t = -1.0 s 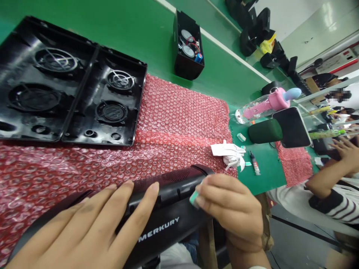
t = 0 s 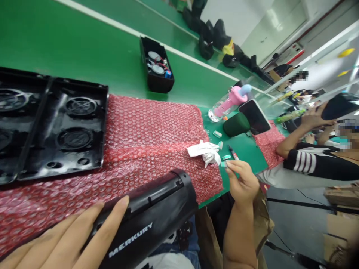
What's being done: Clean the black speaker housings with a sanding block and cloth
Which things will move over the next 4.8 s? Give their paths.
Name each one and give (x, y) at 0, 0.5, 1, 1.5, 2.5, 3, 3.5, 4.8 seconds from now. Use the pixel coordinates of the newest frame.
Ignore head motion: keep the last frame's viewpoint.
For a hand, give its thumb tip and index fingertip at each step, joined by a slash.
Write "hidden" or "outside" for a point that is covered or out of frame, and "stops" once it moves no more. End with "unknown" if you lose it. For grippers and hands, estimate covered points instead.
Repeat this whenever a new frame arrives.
black Merkury speaker housing: hidden hidden (129, 229) (126, 231) (119, 245) (123, 239) (127, 234) (118, 249)
small green sanding block: (223, 164) (229, 158) (229, 158) (229, 158) (229, 158) (229, 158) hidden hidden
white cloth: (206, 152) (206, 152) (207, 173) (169, 222) (201, 206) (218, 166) stops
red and white marker pen: (234, 154) (234, 154) (234, 154) (234, 154) (234, 154) (236, 156) (242, 168) (181, 268)
right hand: (227, 168)/(224, 167) (232, 154)/(229, 150) (217, 178)/(203, 172) outside/(139, 241) (211, 222)/(200, 201) (233, 155)/(237, 151) (245, 172)/(242, 163) outside

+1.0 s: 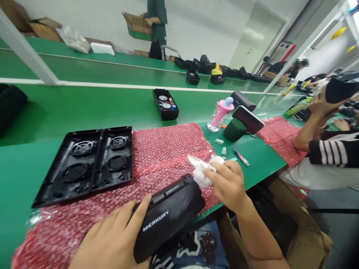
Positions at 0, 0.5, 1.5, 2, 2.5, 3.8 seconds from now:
black Merkury speaker housing: (154, 220) (153, 220) (149, 230) (151, 226) (153, 223) (148, 231)
white cloth: (204, 170) (180, 209) (207, 201) (222, 168) stops
red and white marker pen: (241, 158) (241, 158) (241, 158) (242, 157) (242, 165) (189, 233)
left hand: (134, 240)/(149, 198) (135, 243)/(148, 200) (138, 248)/(150, 205) unknown
right hand: (212, 173)/(201, 170) (164, 244)/(161, 223) (215, 211)/(205, 196) (238, 157)/(242, 152) (243, 167)/(242, 161) (190, 246)/(198, 265)

